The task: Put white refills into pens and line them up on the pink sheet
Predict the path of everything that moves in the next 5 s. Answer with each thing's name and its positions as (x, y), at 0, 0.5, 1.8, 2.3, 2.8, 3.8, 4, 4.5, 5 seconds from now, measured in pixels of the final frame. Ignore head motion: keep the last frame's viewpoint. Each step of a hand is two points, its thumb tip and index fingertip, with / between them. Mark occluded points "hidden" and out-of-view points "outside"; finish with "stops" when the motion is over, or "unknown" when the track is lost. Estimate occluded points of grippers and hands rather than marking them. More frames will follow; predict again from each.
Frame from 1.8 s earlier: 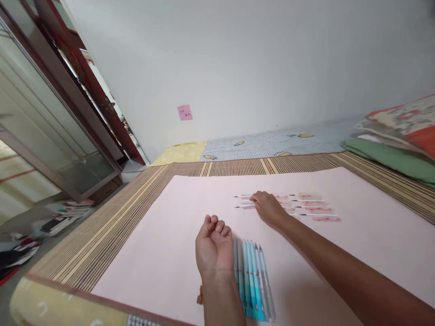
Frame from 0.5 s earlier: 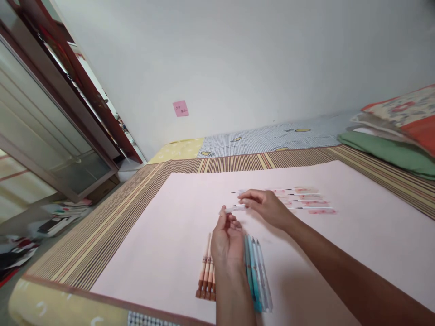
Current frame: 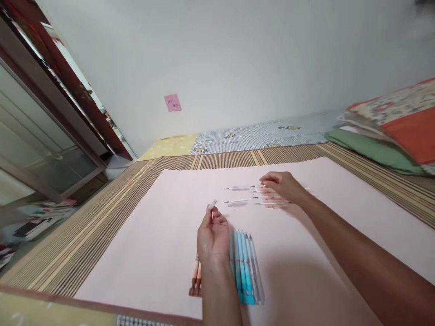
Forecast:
translucent pen tip section: (213, 205) (221, 206) (227, 207) (224, 216) (210, 219) (214, 218) (216, 217) stops
white pen refill: (238, 201) (238, 201) (238, 201) (238, 201) (238, 201) (249, 207) stops
left hand: (210, 210)/(209, 206) (216, 207)/(217, 210) (233, 205)/(229, 209) (238, 203)/(235, 209) (216, 207)/(217, 208) (221, 206)/(222, 209) (223, 205)/(224, 208) (226, 203)/(228, 207) (226, 203)/(228, 206)
right hand: (264, 183)/(261, 183) (297, 211)/(297, 216) (262, 214)/(259, 215) (236, 209)/(238, 210) (247, 196)/(247, 201) (262, 208)/(262, 215) (264, 210)/(263, 216) stops

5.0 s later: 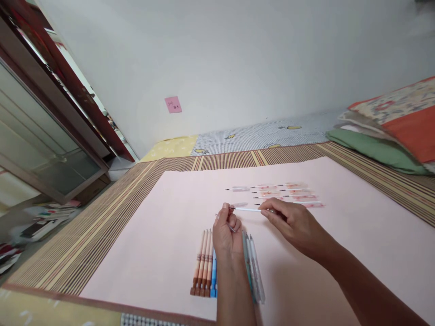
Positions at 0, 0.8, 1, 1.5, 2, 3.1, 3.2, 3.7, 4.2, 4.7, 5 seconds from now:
translucent lilac pen barrel: (239, 205) (239, 205) (239, 205) (239, 205) (239, 205) (239, 205) (239, 205) (239, 205) (248, 194) (284, 211) (286, 212)
translucent pen tip section: (218, 216) (220, 214) (219, 215) (226, 212) (222, 209) (231, 210) (229, 209) (212, 212) (217, 210) (232, 210) (234, 210)
white pen refill: (248, 209) (248, 209) (247, 214) (245, 215) (248, 216) (246, 210) (243, 210) (218, 205) (225, 207) (247, 208) (251, 209)
left hand: (225, 203)/(227, 207) (231, 202)/(230, 208) (230, 200)/(230, 206) (218, 205)/(222, 201) (215, 207)/(217, 202) (230, 203)/(234, 202) (227, 204)/(231, 203) (204, 210)/(209, 209) (208, 208)/(213, 209) (224, 205)/(230, 207) (226, 203)/(233, 207)
right hand: (265, 211)/(264, 217) (264, 213)/(264, 218) (259, 218)/(260, 223) (257, 219)/(258, 226) (265, 218)/(268, 228) (262, 215)/(252, 208) (256, 212)/(249, 209) (245, 202)/(241, 204) (251, 200)/(252, 204) (283, 211)/(281, 208) (282, 213)/(280, 210)

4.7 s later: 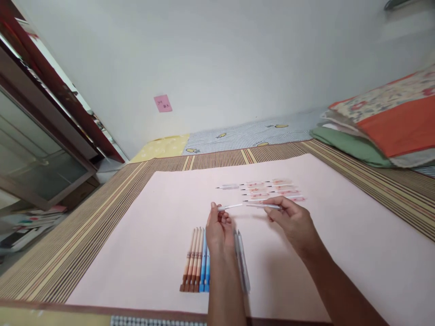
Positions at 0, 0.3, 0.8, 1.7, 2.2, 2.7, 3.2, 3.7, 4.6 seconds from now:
translucent lilac pen barrel: (264, 206) (265, 207) (252, 210) (251, 208) (250, 208) (250, 208) (253, 207) (254, 206) (251, 208)
translucent pen tip section: (220, 208) (223, 208) (225, 208) (226, 203) stops
left hand: (213, 203)/(219, 205) (215, 201)/(221, 205) (223, 199)/(226, 206) (228, 200)/(230, 203) (228, 200)/(229, 203) (229, 199)/(231, 203) (231, 199)/(231, 201) (233, 199)/(234, 197) (231, 201)/(232, 200)
right hand: (266, 206)/(265, 204) (264, 208)/(264, 205) (255, 213)/(254, 210) (256, 211)/(257, 210) (256, 211)/(256, 211) (255, 211)/(256, 209) (257, 211)/(257, 209) (257, 209)/(254, 208) (266, 209)/(250, 205)

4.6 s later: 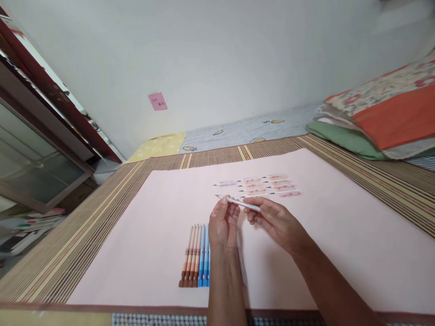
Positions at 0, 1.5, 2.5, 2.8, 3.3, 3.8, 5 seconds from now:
translucent lilac pen barrel: (245, 205) (250, 220) (247, 253) stops
translucent pen tip section: (222, 197) (234, 199) (243, 231) stops
left hand: (226, 198)/(228, 198) (240, 203)/(242, 201) (194, 207)/(194, 204) (195, 207)/(196, 203) (197, 206)/(198, 203) (201, 205)/(201, 202) (202, 205)/(202, 202)
right hand: (260, 205)/(245, 202) (250, 217)/(244, 216) (248, 254)/(245, 239) (250, 257)/(246, 247) (251, 260)/(245, 249) (250, 260)/(245, 252) (251, 261)/(246, 253)

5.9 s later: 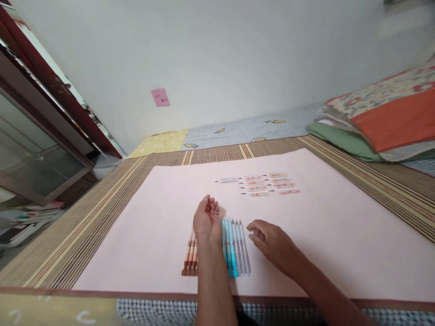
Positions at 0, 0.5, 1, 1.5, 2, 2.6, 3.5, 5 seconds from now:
translucent lilac pen barrel: (228, 182) (228, 182) (227, 186) (233, 196) (266, 215) stops
translucent pen tip section: (227, 178) (227, 178) (227, 178) (227, 178) (227, 178) (227, 178) (258, 205) (257, 201)
white pen refill: (227, 180) (227, 180) (222, 184) (225, 195) (231, 207) (278, 201) hidden hidden
left hand: (208, 198)/(209, 196) (208, 197)/(209, 195) (207, 197)/(209, 195) (206, 198)/(207, 195) (202, 199)/(202, 197) (209, 198)/(209, 196) (240, 198)/(239, 197) (265, 199)/(266, 196)
right hand: (254, 234)/(249, 233) (232, 178)/(229, 177) (224, 187)/(226, 184) (240, 195)/(237, 195) (255, 208)/(254, 209) (293, 204)/(294, 208) (269, 205)/(267, 205) (274, 186)/(255, 188)

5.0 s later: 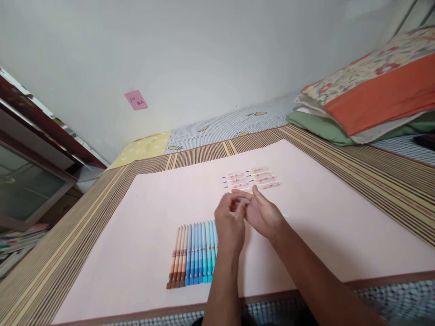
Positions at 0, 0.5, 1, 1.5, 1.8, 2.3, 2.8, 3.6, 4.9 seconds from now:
translucent pen tip section: (239, 201) (226, 198) (221, 200) (225, 202) (225, 202) (225, 201) (224, 198) (231, 199) (224, 197)
white pen refill: hidden hidden (263, 206) (254, 199) (244, 201) (251, 201) (252, 199) (245, 200) (239, 193)
left hand: (242, 201)/(243, 198) (216, 196)/(219, 200) (216, 201)/(217, 202) (220, 203)/(220, 200) (220, 203)/(219, 200) (220, 200)/(219, 197) (223, 199)/(219, 194) (234, 199)/(231, 194) (219, 201)/(219, 200)
right hand: (253, 185)/(234, 190) (254, 182)/(242, 188) (274, 211)/(272, 212) (259, 200)/(260, 202) (250, 202)/(250, 204) (251, 201)/(250, 203) (253, 198)/(254, 200) (249, 197)/(254, 203) (258, 186)/(252, 191)

